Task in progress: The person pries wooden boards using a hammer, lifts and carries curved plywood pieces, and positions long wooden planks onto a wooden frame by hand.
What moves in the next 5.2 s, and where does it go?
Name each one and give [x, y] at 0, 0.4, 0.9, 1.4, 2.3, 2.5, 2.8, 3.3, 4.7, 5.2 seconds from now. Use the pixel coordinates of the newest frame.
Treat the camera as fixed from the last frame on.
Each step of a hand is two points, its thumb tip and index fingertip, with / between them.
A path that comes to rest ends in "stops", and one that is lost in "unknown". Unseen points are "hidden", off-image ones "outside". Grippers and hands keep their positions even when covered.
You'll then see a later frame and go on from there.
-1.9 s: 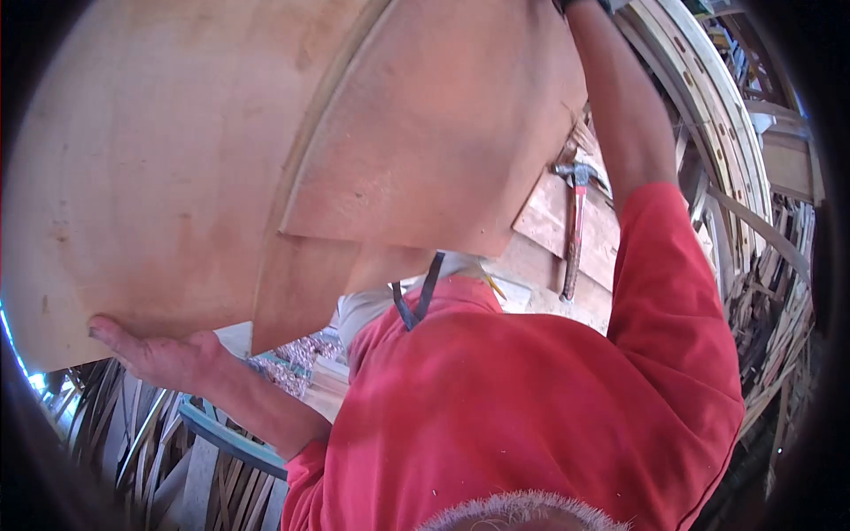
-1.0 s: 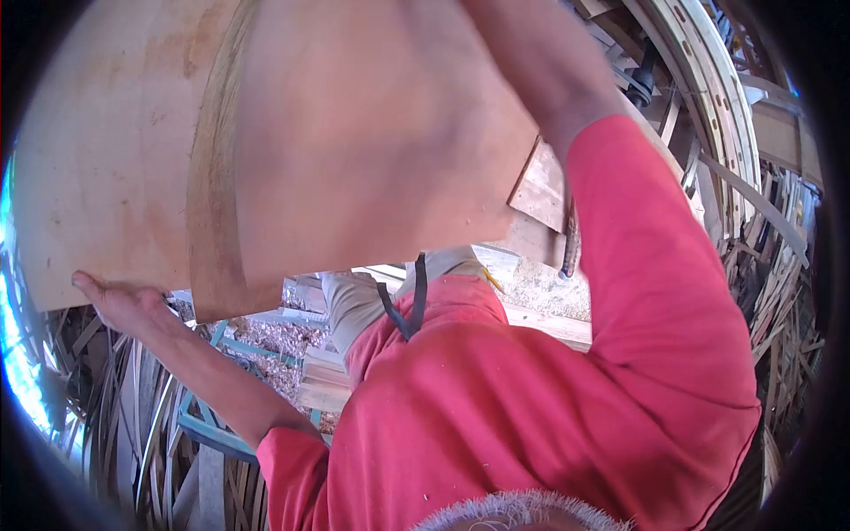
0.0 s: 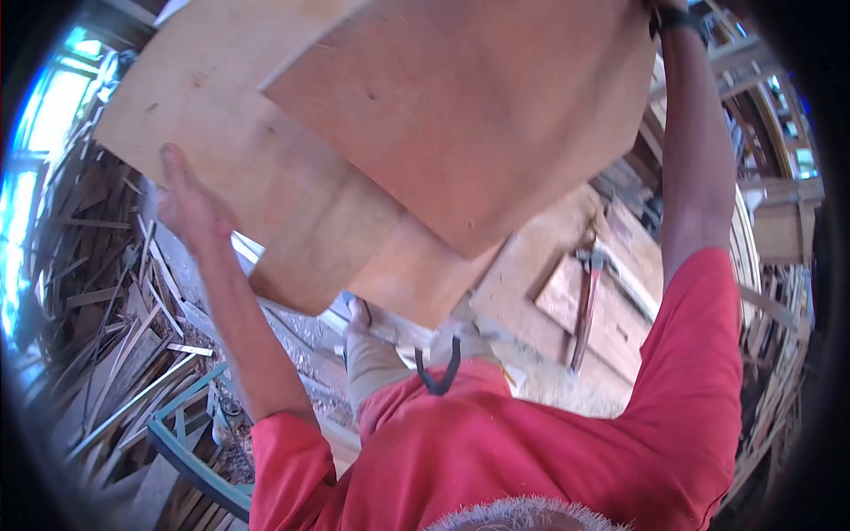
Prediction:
bundle of plywood offcuts: hidden [363, 88] [384, 77] [393, 61] [226, 241] [186, 315] [128, 299] [170, 255] [131, 197] [105, 173]

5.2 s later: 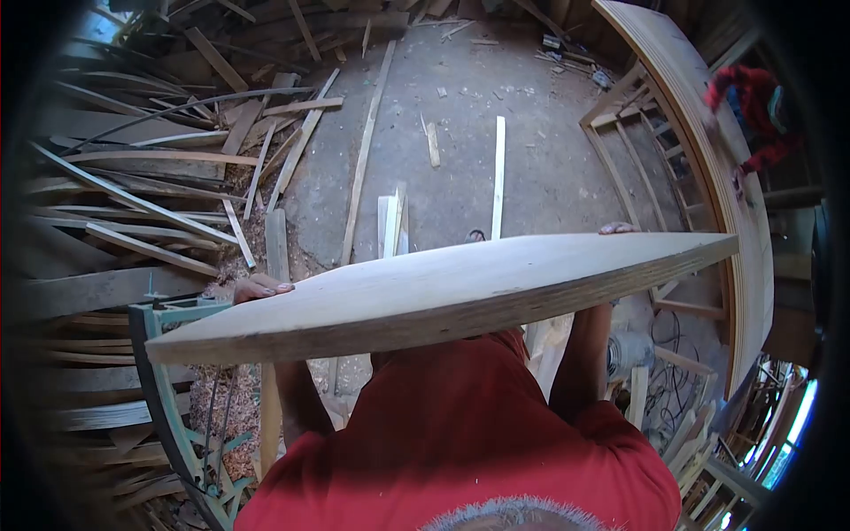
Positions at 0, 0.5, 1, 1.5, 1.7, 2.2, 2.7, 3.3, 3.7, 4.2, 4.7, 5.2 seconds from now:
bundle of plywood offcuts: [445, 292] [470, 158] [449, 40] outside outside outside [424, 1] outside stops
left hand: [242, 305]/[266, 295] [314, 75]/[332, 79] outside outside outside outside outside outside outside outside outside outside
right hand: [640, 248]/[626, 233] [633, 98]/[619, 92] outside outside outside outside outside outside outside [472, 28]/[469, 32] [433, 36]/[429, 43] [452, 39]/[448, 42]

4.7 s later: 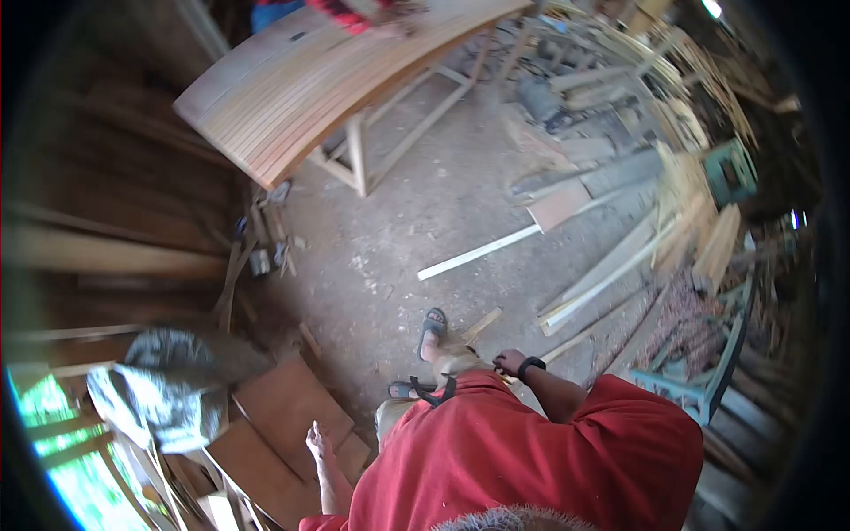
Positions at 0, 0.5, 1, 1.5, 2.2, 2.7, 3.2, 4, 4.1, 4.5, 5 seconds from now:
left hand: [315, 421]/[322, 424] [336, 328]/[336, 334] [356, 278]/[352, 284] [490, 267]/[480, 265] [579, 186]/[569, 187] [600, 184]/[589, 184] [660, 157]/[653, 165] [682, 137]/[679, 137] stops
right hand: [492, 361]/[494, 361] [498, 336]/[495, 341] [502, 376]/[497, 379] [568, 349]/[564, 349] [608, 311]/[602, 313] [647, 271]/[643, 273] [686, 239]/[683, 240] [697, 218]/[696, 219] [705, 204]/[703, 206] [707, 147]/[707, 146] [700, 140]/[698, 140]

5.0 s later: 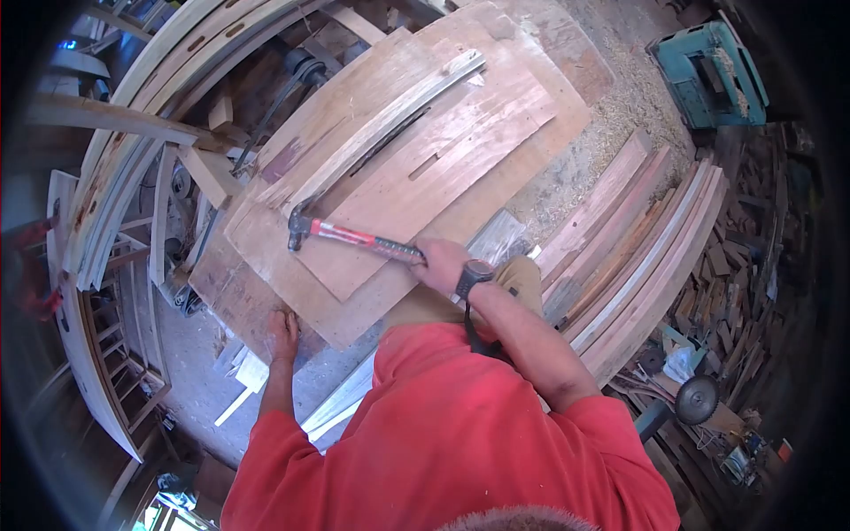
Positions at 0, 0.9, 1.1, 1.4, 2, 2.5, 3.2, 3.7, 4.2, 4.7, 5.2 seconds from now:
red-handled claw hammer: [356, 239] [582, 92] [591, 79] [584, 77] [587, 70] outside outside outside stops
long wooden board stacked with plywood sheets and a batten: [405, 166] [405, 166] [405, 166] [405, 166] [405, 166] [405, 166] [405, 166] [405, 166] [441, 115] [445, 116] [464, 102]
left hand: [292, 315]/[287, 322] [470, 136]/[464, 130] [477, 123]/[467, 119] [478, 123]/[467, 118] [477, 126]/[466, 121] [487, 145]/[471, 147] [595, 103]/[590, 104] [597, 96]/[589, 99] [594, 101]/[584, 105] [591, 90]/[582, 96] [595, 84]/[588, 96]
right hand: [417, 265]/[418, 251] [607, 144]/[610, 144] [621, 119]/[626, 121] [620, 114]/[624, 110] [622, 105]/[623, 102] outside outside outside outside outside outside

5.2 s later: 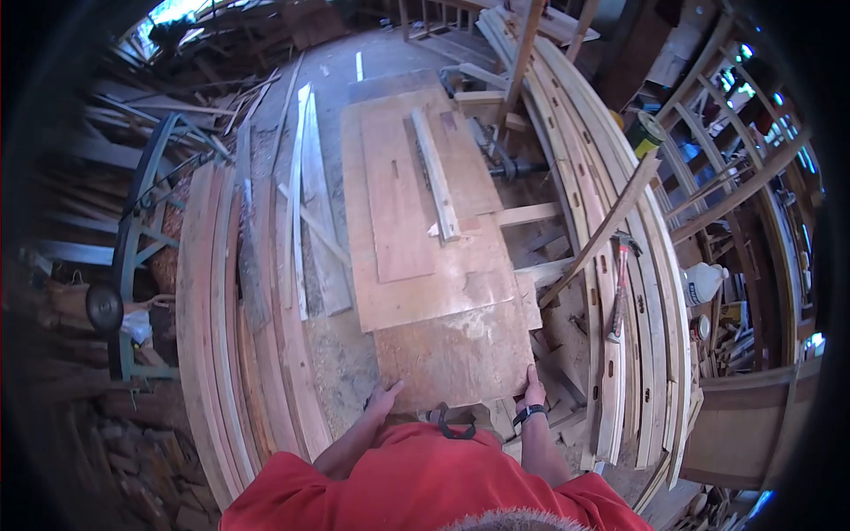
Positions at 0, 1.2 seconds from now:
long wooden board stacked with plywood sheets and a batten: [425, 219] [430, 139]
left hand: [400, 384]/[394, 383] [169, 233]/[227, 207]
right hand: [533, 366]/[526, 371] [714, 194]/[698, 170]

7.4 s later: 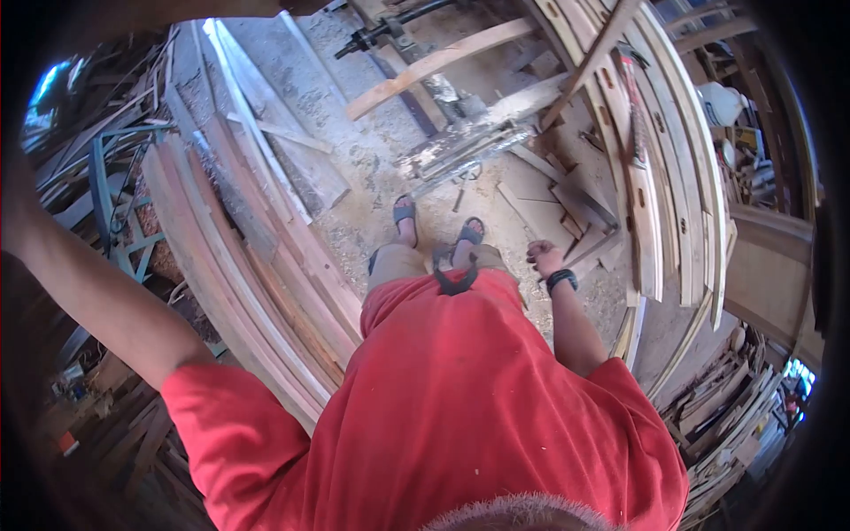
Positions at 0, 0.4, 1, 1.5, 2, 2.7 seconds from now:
long wooden board stacked with plywood sheets and a batten: [199, 11] outside outside outside outside hidden
right hand: [531, 247]/[528, 248] [531, 263]/[531, 263] [408, 253]/[413, 250] [178, 297]/[179, 290] [77, 388]/[71, 388] [78, 395]/[72, 402]

